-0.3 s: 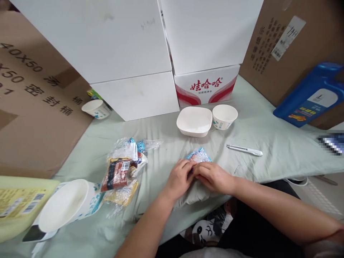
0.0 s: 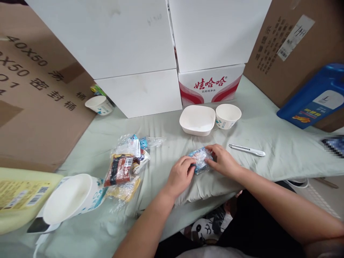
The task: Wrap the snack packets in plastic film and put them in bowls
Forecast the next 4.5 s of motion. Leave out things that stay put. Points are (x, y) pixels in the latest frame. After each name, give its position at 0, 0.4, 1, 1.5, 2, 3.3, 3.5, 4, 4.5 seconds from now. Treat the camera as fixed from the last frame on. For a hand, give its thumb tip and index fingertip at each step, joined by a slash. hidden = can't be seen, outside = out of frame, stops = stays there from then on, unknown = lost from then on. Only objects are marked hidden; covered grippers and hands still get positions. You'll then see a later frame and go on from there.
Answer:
blue snack packets: (200, 159) (197, 158) (194, 157) (200, 158) (202, 152) (206, 115) (198, 119) stops
clear plastic film: (200, 158) (195, 161) (180, 156) (212, 159) (204, 164) (202, 164) (201, 166) (196, 164) (196, 161)
left hand: (193, 167)/(196, 164) (191, 166)/(192, 167) (174, 163)/(171, 158) (188, 163)/(191, 163) (197, 177)/(198, 180) (193, 180)/(185, 154) (192, 182)/(185, 154) (188, 188)/(181, 157) (183, 191)/(185, 184)
right hand: (206, 158)/(204, 151) (201, 171)/(196, 164) (203, 164)/(198, 156) (224, 155)/(219, 159) (218, 157)/(211, 158) (208, 125)/(208, 123) (206, 130)/(203, 125) (206, 164)/(211, 142) (223, 184)/(219, 181)

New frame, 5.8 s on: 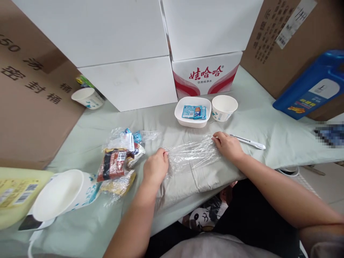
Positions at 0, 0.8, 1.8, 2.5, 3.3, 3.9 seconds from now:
clear plastic film: (191, 154) (193, 156) (194, 155) (198, 149) (200, 153) (207, 175)
left hand: (165, 153)/(165, 155) (165, 154)/(166, 154) (182, 161)/(180, 147) (172, 162)/(176, 162) (177, 157)/(178, 153) (214, 186)/(217, 176)
right hand: (214, 138)/(213, 138) (219, 140)/(220, 141) (207, 177)/(200, 150) (226, 153)/(223, 156) (225, 150)/(223, 146) (218, 177)/(215, 174)

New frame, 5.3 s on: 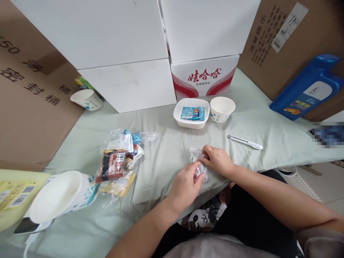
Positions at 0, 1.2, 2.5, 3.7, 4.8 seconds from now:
clear plastic film: (198, 164) (198, 162) (218, 111) hidden hidden
red and yellow snack packets: (111, 166) (111, 166) (111, 166) (116, 174) (197, 154)
clear plastic film: hidden hidden hidden (115, 172) (187, 147)
left hand: (201, 174)/(202, 164) (197, 173)/(196, 156) (192, 164)/(193, 160) (195, 161)/(193, 154) (185, 155)/(173, 141)
right hand: (200, 158)/(204, 154) (203, 166)/(202, 167) (222, 115)/(217, 115) (119, 185)/(116, 166) (205, 165)/(194, 159)

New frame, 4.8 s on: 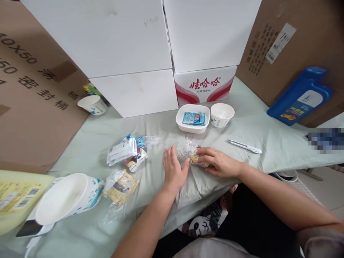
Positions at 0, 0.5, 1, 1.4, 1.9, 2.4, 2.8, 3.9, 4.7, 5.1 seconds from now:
white utility knife: (245, 147) (237, 143) (231, 149) (244, 146) stops
red and yellow snack packets: (199, 158) (207, 158) (205, 159) (202, 160) (205, 152) (203, 154) (205, 148) (190, 123) stops
clear plastic film: (189, 150) (205, 156) (202, 157) (194, 158) (203, 157) (210, 173) (206, 173) (203, 160) (197, 166) (197, 166)
left hand: (187, 159)/(175, 145) (201, 173)/(204, 156) (197, 168)/(201, 161) (188, 161)/(189, 160) (182, 168)/(185, 169) (210, 199)/(203, 198) (204, 180)/(206, 177) (204, 180)/(205, 177) (181, 183)/(185, 182) (176, 175)/(177, 178)
right hand: (206, 169)/(196, 162) (235, 142)/(235, 141) (227, 149)/(222, 148) (207, 165)/(203, 150) (232, 136)/(231, 136) (206, 161)/(204, 146) (208, 153)/(203, 142) (194, 117)/(197, 123) (221, 177)/(214, 170) (221, 166)/(220, 167)

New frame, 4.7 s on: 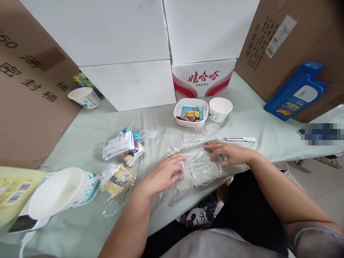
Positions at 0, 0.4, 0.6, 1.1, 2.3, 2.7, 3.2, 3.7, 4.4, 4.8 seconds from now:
clear plastic film: (195, 159) (195, 159) (192, 147) (194, 153) (197, 150) (196, 152) (196, 152) (201, 151) (198, 153) (198, 146)
left hand: (179, 176)/(183, 175) (174, 168)/(175, 171) (171, 149)/(167, 144) (173, 163)/(172, 154) (165, 140)/(166, 144) (171, 156)/(170, 149) (171, 151)/(171, 149) (181, 152)/(183, 152) (194, 171)/(192, 161) (172, 164)/(178, 163)
right hand: (218, 169)/(212, 163) (219, 159)/(218, 159) (214, 144)/(215, 144) (217, 149)/(216, 150) (222, 142)/(221, 144) (220, 142)/(220, 143) (218, 141)/(220, 143) (219, 140)/(220, 142) (218, 171)/(210, 162) (223, 151)/(219, 153)

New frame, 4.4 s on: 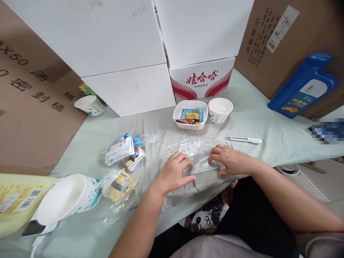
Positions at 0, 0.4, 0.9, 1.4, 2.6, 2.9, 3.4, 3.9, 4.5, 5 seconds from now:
clear plastic film: (198, 156) (198, 149) (197, 155) (206, 152) (199, 159) (196, 158) (194, 157) (200, 165) (198, 170) (194, 160)
left hand: (194, 175)/(192, 164) (172, 168)/(178, 167) (170, 158)/(170, 155) (188, 164)/(190, 157) (206, 176)/(208, 166) (203, 171)/(192, 153) (206, 179)/(207, 178) (200, 171)/(198, 168) (196, 166)/(194, 160) (187, 157)/(179, 150)
right hand: (219, 175)/(211, 165) (224, 154)/(220, 156) (225, 149)/(225, 151) (224, 142)/(226, 139) (205, 166)/(200, 154) (199, 161)/(195, 147) (198, 158)/(195, 147) (208, 146)/(207, 139) (204, 159)/(203, 159) (201, 155)/(199, 143)

